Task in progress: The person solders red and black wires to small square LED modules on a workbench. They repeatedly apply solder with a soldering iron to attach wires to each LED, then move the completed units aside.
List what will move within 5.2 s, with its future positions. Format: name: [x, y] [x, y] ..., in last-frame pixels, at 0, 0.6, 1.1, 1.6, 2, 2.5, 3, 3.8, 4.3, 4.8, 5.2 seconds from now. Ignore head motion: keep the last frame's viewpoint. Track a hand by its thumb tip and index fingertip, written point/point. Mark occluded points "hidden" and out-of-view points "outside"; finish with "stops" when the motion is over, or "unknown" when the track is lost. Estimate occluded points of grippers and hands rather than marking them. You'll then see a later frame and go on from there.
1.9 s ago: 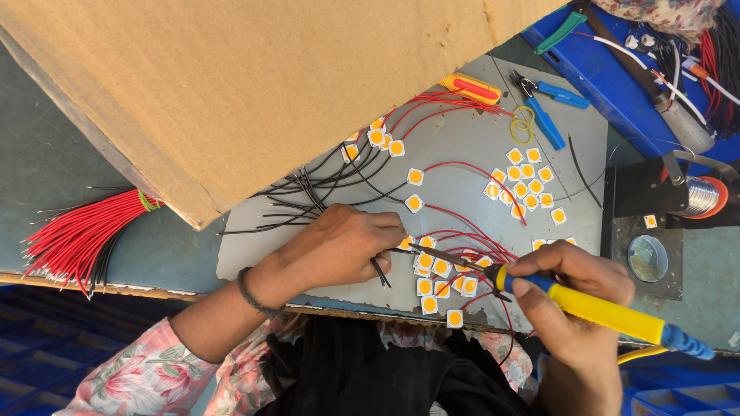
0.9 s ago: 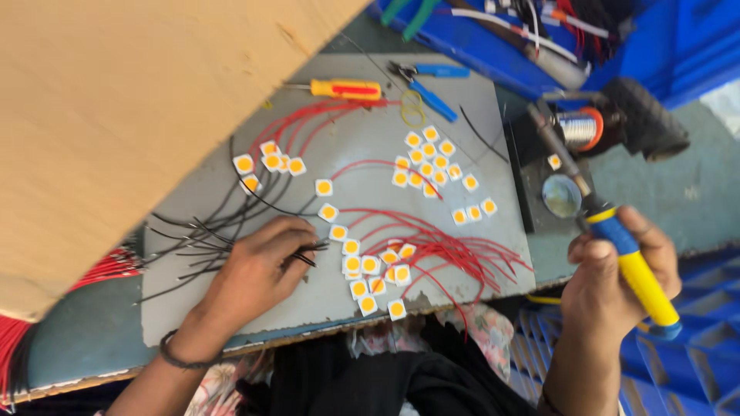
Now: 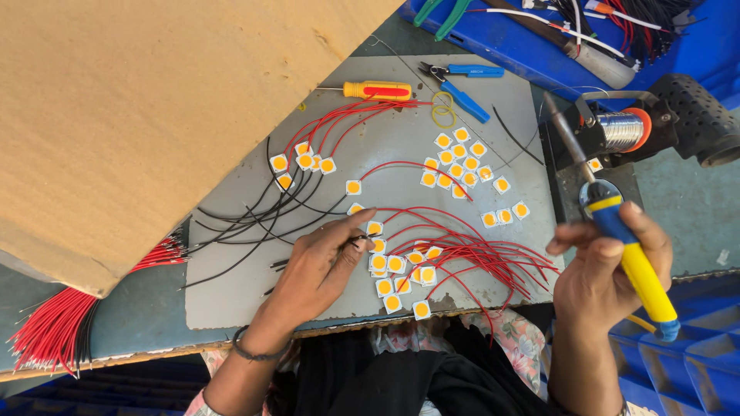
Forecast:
yellow and blue soldering iron: [615, 225] [677, 244] [668, 217] [698, 237] [663, 223] [661, 228] [621, 255] [397, 194] stops
bunch of short black wires: [318, 257] [298, 265] [307, 265] [309, 264] [296, 278] [281, 260] [278, 257] [267, 250] stops
square white and yellow LED module: [375, 229] [375, 229] [375, 229] [375, 229] [375, 229] [375, 229] [375, 229] [350, 217] stops
left hand: [360, 244]/[368, 216] [347, 256]/[343, 249] [358, 256]/[354, 249] [363, 252]/[360, 246] [346, 268]/[346, 261] [325, 248]/[323, 245] [334, 252]/[330, 237] [321, 248]/[313, 249] stops
right hand: [612, 250]/[626, 217] [586, 227]/[679, 227] [571, 211]/[669, 195] [629, 242]/[693, 224] [618, 235]/[650, 214] [620, 241]/[655, 216] [551, 277]/[633, 254] [379, 245]/[372, 207] stops

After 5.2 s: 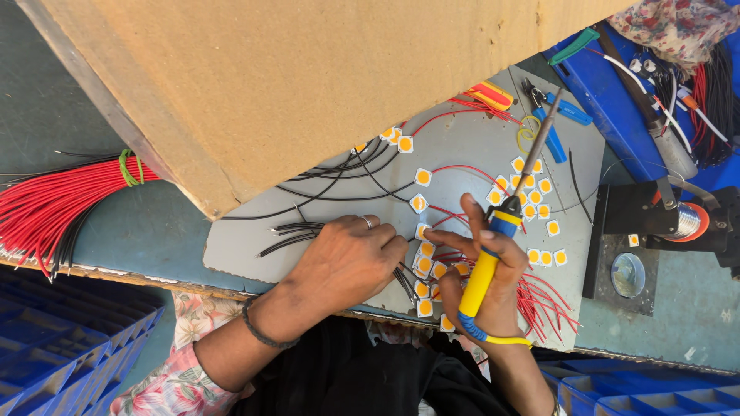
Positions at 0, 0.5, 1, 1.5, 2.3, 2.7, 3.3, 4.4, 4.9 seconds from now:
yellow and blue soldering iron: [497, 236] [493, 237] [484, 236] [495, 217] [465, 205] [473, 204] [479, 192] [468, 187] [529, 207]
left hand: [388, 255]/[382, 256] [389, 257]/[382, 258] [389, 259]/[384, 258] [393, 264]/[386, 258] [378, 237]/[393, 199] [377, 237]/[394, 201] [375, 239]/[394, 203] [380, 243]/[387, 196] [379, 243]/[387, 200]
right hand: [445, 267]/[475, 240] [444, 268]/[470, 244] [445, 267]/[466, 239] [449, 254]/[475, 220] [420, 265]/[450, 205] [435, 252]/[455, 205] [435, 246]/[460, 191] [424, 237]/[447, 186] [470, 254]/[506, 207]

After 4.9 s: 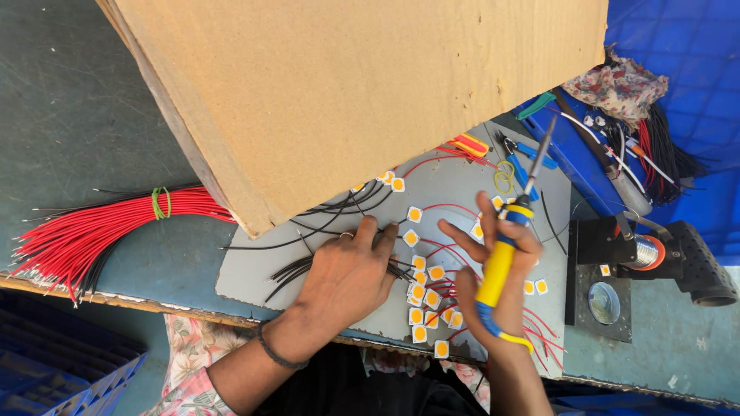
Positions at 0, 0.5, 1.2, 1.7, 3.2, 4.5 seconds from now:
yellow and blue soldering iron: [511, 231] [577, 293] [591, 330] [550, 326] [537, 325] [548, 320]
bunch of short black wires: [335, 263] [336, 272] [348, 271] [352, 267] [351, 277] [352, 279]
square white and yellow LED module: [419, 263] [419, 263] [415, 262] [418, 261] [449, 267] [449, 267]
left hand: [381, 266]/[388, 228] [388, 283]/[392, 268] [399, 283]/[400, 280] [397, 285]/[393, 278] [401, 291]/[400, 276] [401, 292]/[398, 282]
right hand: [463, 275]/[491, 230] [523, 312]/[571, 290] [606, 357]/[587, 307] [537, 323]/[532, 311] [510, 318]/[514, 305] [520, 310]/[525, 299]

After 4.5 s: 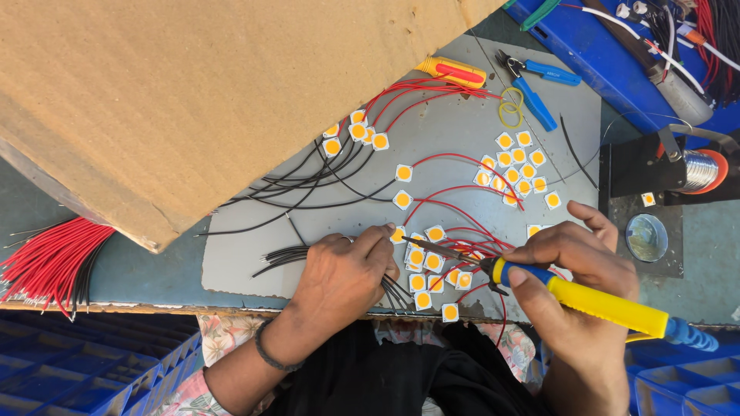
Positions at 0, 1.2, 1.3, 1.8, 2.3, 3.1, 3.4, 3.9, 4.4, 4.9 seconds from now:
yellow and blue soldering iron: [546, 283] [610, 287] [604, 290] [577, 313] [522, 311] [525, 338] [521, 334] [509, 328] [526, 330] [513, 331]
bunch of short black wires: [330, 258] [324, 238] [322, 241] [321, 254] stops
left hand: [386, 264]/[380, 254] [381, 250]/[373, 251] [373, 259]/[368, 259] [377, 277]/[369, 267] [376, 278]/[370, 264] [374, 277]/[370, 268] [372, 278]/[368, 267] [369, 281]/[370, 264] [368, 280]/[370, 268] [370, 279]/[375, 264]
right hand: [512, 274]/[517, 260] [625, 296]/[605, 262] [616, 294]/[598, 263] [573, 299]/[560, 284] [499, 299]/[495, 286] [486, 320]/[490, 307] [484, 316]/[488, 304] [471, 314]/[476, 300] [486, 316]/[490, 301] [473, 316]/[477, 301]

